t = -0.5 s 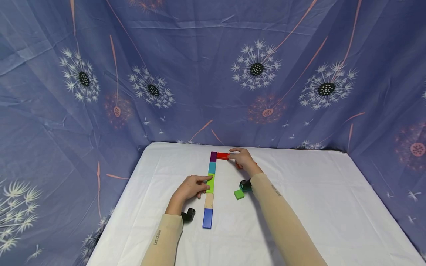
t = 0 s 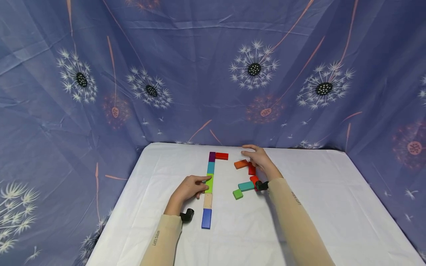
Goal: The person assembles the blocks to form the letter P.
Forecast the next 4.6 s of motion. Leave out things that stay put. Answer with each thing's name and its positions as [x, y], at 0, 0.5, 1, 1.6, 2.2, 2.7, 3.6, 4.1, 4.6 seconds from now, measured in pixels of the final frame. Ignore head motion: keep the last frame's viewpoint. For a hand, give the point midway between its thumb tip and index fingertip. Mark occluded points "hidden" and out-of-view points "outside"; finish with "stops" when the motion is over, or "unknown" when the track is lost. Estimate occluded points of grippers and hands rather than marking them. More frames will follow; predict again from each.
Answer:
orange rectangular block: [241, 164] [241, 164] [241, 164] [241, 164] [241, 164] [240, 164] [237, 157] stops
right hand: [243, 150] [247, 155] [248, 161] [247, 163] [247, 165] [246, 165] [243, 158] stops

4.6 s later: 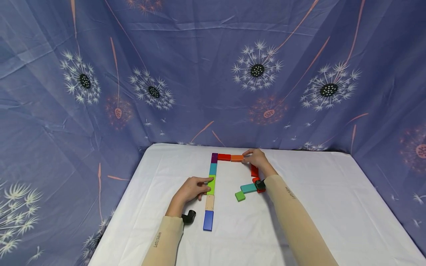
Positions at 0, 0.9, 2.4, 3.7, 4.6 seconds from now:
right hand: [243, 159] [243, 159] [247, 169] [243, 195] [243, 199]

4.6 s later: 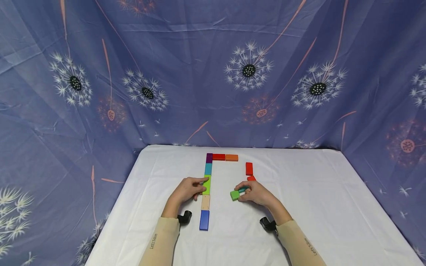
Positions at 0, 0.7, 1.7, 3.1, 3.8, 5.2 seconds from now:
small green square block: [235, 195] [235, 181] [225, 174] [215, 175] stops
right hand: [238, 197] [237, 183] [227, 175] [216, 177] [215, 177] [232, 171]

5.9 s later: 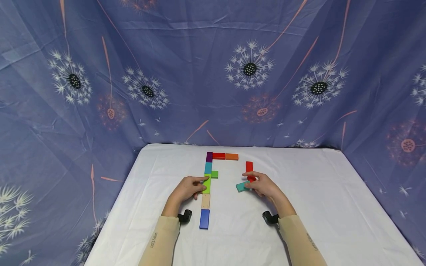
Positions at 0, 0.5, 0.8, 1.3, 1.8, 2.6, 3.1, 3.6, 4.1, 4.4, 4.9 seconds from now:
teal rectangular block: [243, 186] [243, 187] [244, 187] [244, 186] [244, 187] [242, 182] [237, 177] [231, 175] [228, 176] stops
right hand: [244, 182] [247, 187] [248, 187] [250, 187] [250, 188] [249, 183] [243, 178] [237, 176] [234, 177] stops

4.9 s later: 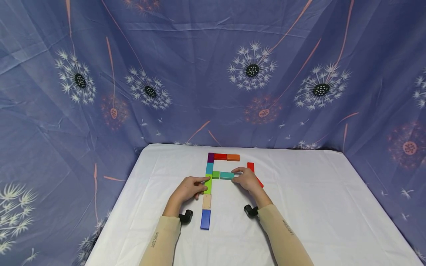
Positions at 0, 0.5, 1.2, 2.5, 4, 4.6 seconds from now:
right hand: [233, 178] [232, 177] [234, 173] [253, 169] stops

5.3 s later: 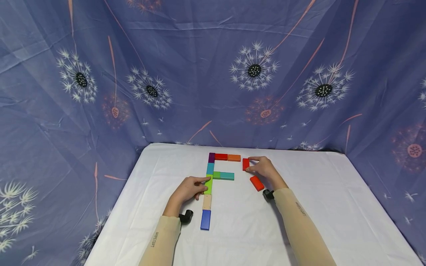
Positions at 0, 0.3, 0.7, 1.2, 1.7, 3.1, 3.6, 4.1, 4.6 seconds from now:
right hand: [248, 165] [248, 164] [247, 164] [246, 164] [246, 164] [260, 182] [259, 184] [259, 184] [254, 179]

